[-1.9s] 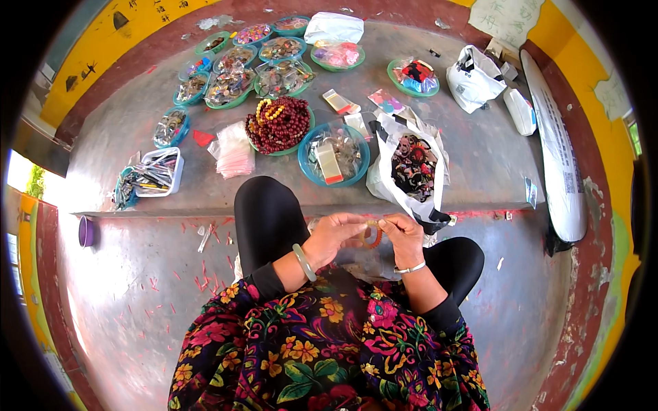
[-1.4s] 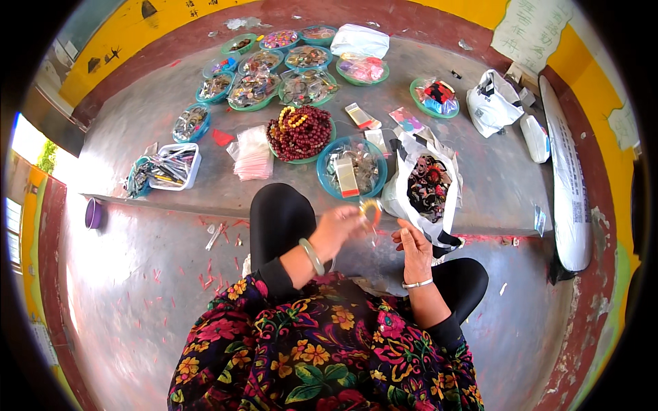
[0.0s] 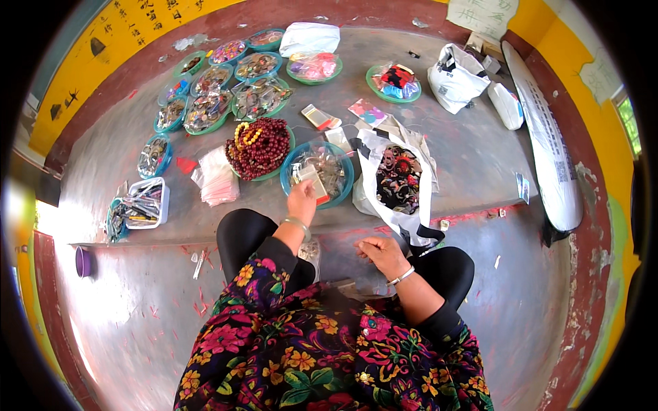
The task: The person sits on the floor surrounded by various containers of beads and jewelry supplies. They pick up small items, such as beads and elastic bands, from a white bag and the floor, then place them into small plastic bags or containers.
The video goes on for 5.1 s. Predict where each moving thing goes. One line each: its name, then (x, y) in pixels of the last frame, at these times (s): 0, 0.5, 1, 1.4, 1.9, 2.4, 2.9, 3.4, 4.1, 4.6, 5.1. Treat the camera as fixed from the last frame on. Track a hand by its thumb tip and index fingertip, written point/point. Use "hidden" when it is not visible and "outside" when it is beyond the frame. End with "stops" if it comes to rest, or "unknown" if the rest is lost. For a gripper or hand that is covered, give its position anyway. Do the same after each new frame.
stack of small plastic bags with red edge: (314, 185) (314, 185) (314, 185) (315, 184) (321, 184) (352, 219) (351, 242) (352, 243) (353, 245) (348, 244) (347, 246)
left hand: (310, 187)/(309, 182) (324, 223)/(325, 222) (314, 198)/(307, 195) (316, 198)/(313, 199) (324, 190)/(322, 190) (349, 232)/(350, 229) (351, 239)/(356, 232) (352, 241)/(356, 235) (352, 240)/(358, 236) (348, 236)/(355, 232) (352, 239)/(355, 226)
right hand: (362, 243)/(356, 245) (363, 221)/(362, 223) (355, 231)/(355, 232) (351, 232)/(352, 233) (353, 231)/(354, 233) (363, 203)/(364, 205) (357, 220)/(362, 218) (358, 222)/(368, 221) (358, 222)/(365, 223) (359, 229)/(363, 226) (357, 230)/(359, 226)

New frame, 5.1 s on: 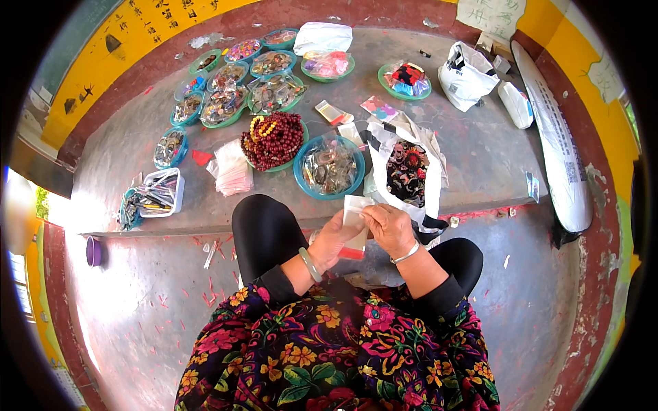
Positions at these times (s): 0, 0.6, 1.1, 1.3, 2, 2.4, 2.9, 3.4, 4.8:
stack of small plastic bags with red edge: (355, 227) (357, 230) (355, 230) (356, 231) (343, 224) (322, 186) (320, 165) stops
single small clear plastic bag: hidden hidden (371, 224) (372, 213) (396, 187) (398, 183) (393, 188) (373, 205) (364, 217)
left hand: (361, 225)/(364, 212) (365, 232)/(368, 221) (360, 227)/(367, 223) (361, 227)/(368, 223) (347, 219)/(352, 217) (326, 189)/(326, 181) (322, 167)/(314, 156) (362, 204)/(367, 193) (353, 218)/(358, 216)
right hand: (365, 215)/(368, 211) (374, 203)/(375, 207) (375, 207)/(374, 205) (376, 207)/(373, 194) (403, 188)/(402, 178) (408, 182)/(405, 183) (402, 184)/(399, 186) (384, 200)/(380, 206) (370, 217)/(374, 216)

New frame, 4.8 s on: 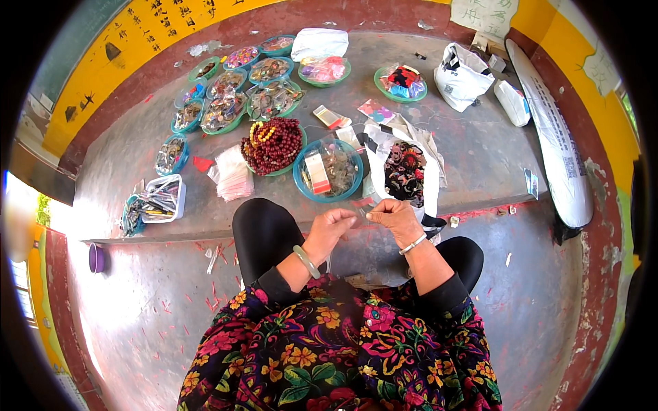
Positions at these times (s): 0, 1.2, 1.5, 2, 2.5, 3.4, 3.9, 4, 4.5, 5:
single small clear plastic bag: (362, 217) (361, 228) (353, 213) (353, 219) (356, 221) (355, 221) (361, 240) (363, 241) (370, 236) (361, 231)
left hand: (352, 219)/(356, 217) (353, 229)/(354, 226) (344, 215)/(345, 212) (342, 212)/(343, 214) (345, 212)/(347, 211) (343, 220)/(348, 213) (355, 244)/(357, 242) (354, 245)/(357, 244) (355, 236)/(364, 222) (350, 233)/(355, 229)
right hand: (368, 216)/(372, 216) (364, 227)/(366, 225) (370, 222)/(368, 218) (370, 220)/(369, 217) (369, 222)/(369, 220) (365, 224)/(366, 216) (362, 234)/(362, 229) (363, 236)/(362, 232) (372, 222)/(375, 224) (367, 228)/(371, 225)

